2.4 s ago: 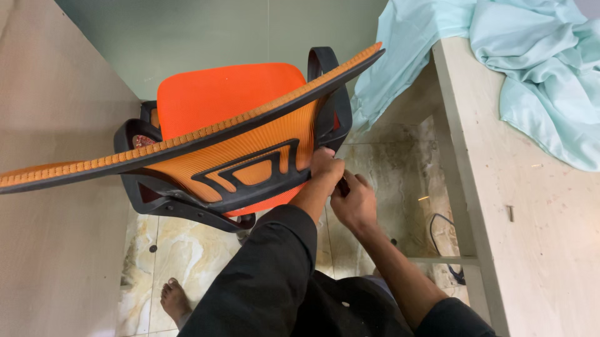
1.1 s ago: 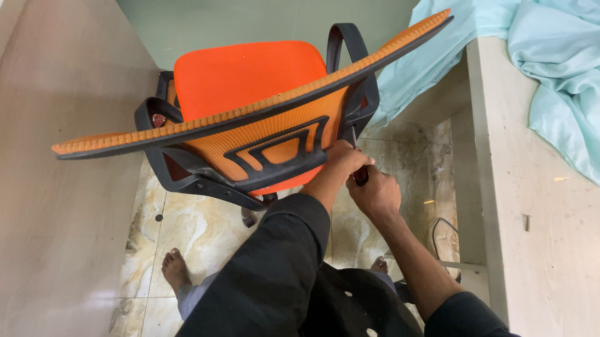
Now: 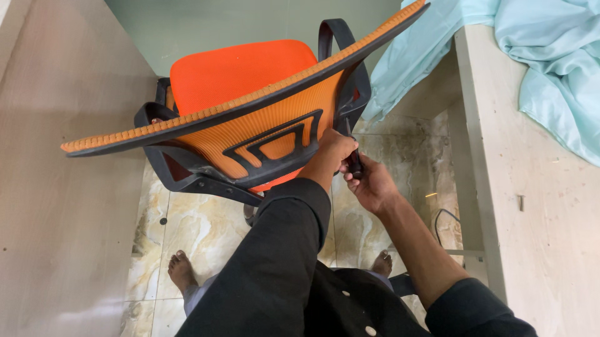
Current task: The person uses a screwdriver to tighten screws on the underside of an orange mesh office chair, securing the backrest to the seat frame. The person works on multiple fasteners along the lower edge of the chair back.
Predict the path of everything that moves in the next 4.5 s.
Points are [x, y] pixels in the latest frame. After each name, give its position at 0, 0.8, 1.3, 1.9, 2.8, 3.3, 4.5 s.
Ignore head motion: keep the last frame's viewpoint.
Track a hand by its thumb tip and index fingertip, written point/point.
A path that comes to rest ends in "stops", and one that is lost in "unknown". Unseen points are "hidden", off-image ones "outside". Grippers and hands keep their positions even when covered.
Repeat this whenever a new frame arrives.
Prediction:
left hand: [356, 142]/[350, 148] [358, 149]/[349, 153] [365, 147]/[354, 149] [370, 139]/[355, 146] [360, 136]/[348, 138] stops
right hand: [363, 153]/[347, 159] [364, 158]/[353, 163] [356, 162]/[358, 151] [355, 159]/[365, 147] [370, 151]/[358, 163] [349, 160]/[357, 159] [344, 161]/[353, 148]

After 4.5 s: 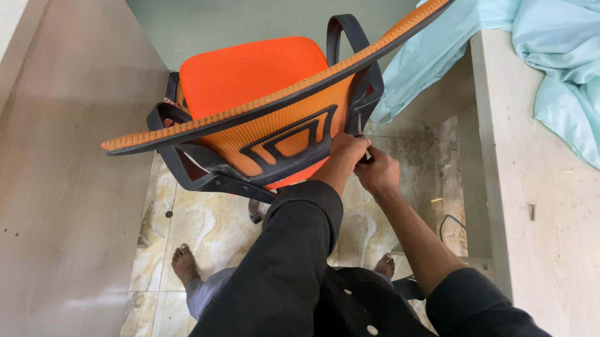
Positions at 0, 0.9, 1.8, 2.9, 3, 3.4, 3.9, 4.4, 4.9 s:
right hand: [355, 162]/[364, 150] [362, 158]/[364, 148] [374, 148]/[362, 149] [360, 159]/[368, 158] [365, 158]/[364, 156] [362, 160]/[368, 155] [369, 144]/[358, 148] [367, 151]/[359, 149] [358, 158]/[370, 146]

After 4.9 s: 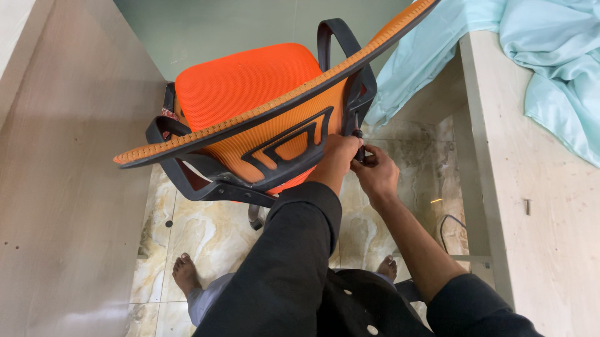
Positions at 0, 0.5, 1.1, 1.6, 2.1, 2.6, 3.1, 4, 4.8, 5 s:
right hand: [353, 161]/[365, 148] [357, 155]/[357, 159] [352, 159]/[361, 152] [354, 155]/[351, 159] [365, 151]/[356, 151] [364, 151]/[356, 152] [361, 154]/[354, 161] [355, 159]/[363, 144] [362, 144]/[352, 149] [353, 162]/[366, 160]

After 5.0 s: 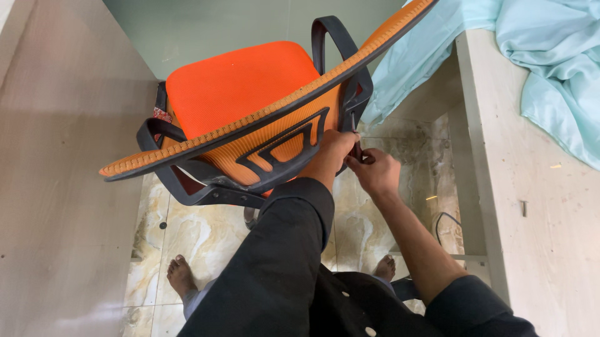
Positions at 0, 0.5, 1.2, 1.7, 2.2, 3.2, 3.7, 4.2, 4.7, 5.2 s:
left hand: [358, 135]/[347, 141] [353, 131]/[346, 144] [355, 135]/[346, 141] [354, 134]/[343, 140] [348, 130]/[342, 137] [358, 150]/[343, 149] [354, 134]/[342, 144] [358, 134]/[357, 143] [354, 138]/[356, 144] [354, 145]/[355, 149]
right hand: [350, 162]/[363, 159] [357, 152]/[349, 155] [357, 150]/[350, 154] [357, 148]/[345, 148] [359, 149]/[343, 157] [353, 162]/[357, 160] [348, 161]/[353, 155] [352, 149]/[356, 149] [368, 141]/[354, 145] [354, 155]/[348, 157]

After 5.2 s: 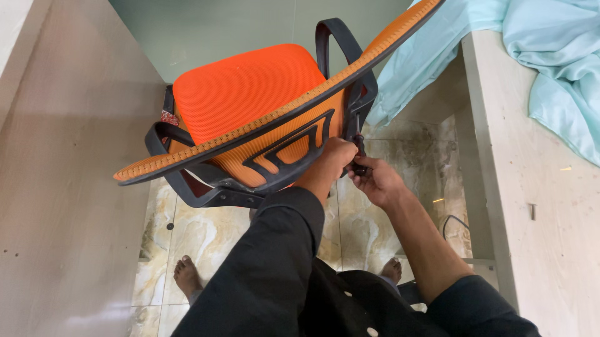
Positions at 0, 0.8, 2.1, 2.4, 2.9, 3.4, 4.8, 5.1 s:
orange mesh office chair: [264, 127] [271, 139] [274, 129] [273, 125] [281, 126] [300, 119] [305, 117] [300, 123]
red and black screwdriver: [359, 153] [310, 187] [272, 204] [274, 202] [295, 209] [334, 195] [337, 200] [339, 200]
left hand: [358, 148]/[358, 152] [212, 190]/[196, 188] [226, 163]/[204, 158] [223, 174]/[213, 175] [256, 198]/[251, 189] [266, 218]/[270, 192] [281, 204]/[277, 191] [320, 184]/[309, 168]
right hand: [357, 158]/[352, 159] [300, 199]/[298, 200] [277, 226]/[283, 221] [277, 222]/[282, 220] [286, 215]/[298, 222] [325, 201]/[327, 206] [348, 215]/[350, 211] [349, 215]/[350, 208]

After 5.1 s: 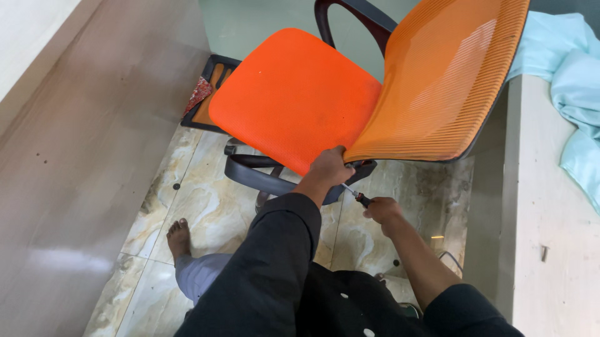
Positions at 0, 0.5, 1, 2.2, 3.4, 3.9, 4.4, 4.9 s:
orange mesh office chair: [352, 108] [342, 112] [330, 110] [331, 113] [332, 111] [329, 110] stops
red and black screwdriver: [359, 197] [356, 197] [326, 185] [330, 200] [320, 200] [332, 198] [330, 197] [334, 194]
left hand: [353, 171]/[346, 154] [326, 170]/[325, 156] [298, 160]/[290, 151] [280, 179]/[285, 170] [291, 192]/[287, 171] [320, 196]/[325, 193] [319, 201]/[320, 187] [326, 199]/[323, 188]
right hand: [365, 213]/[368, 208] [365, 216]/[367, 209] [337, 205]/[338, 201] [339, 218]/[339, 218] [327, 216]/[325, 215] [331, 213]/[333, 197] [336, 197]/[329, 200] [346, 186]/[335, 197]

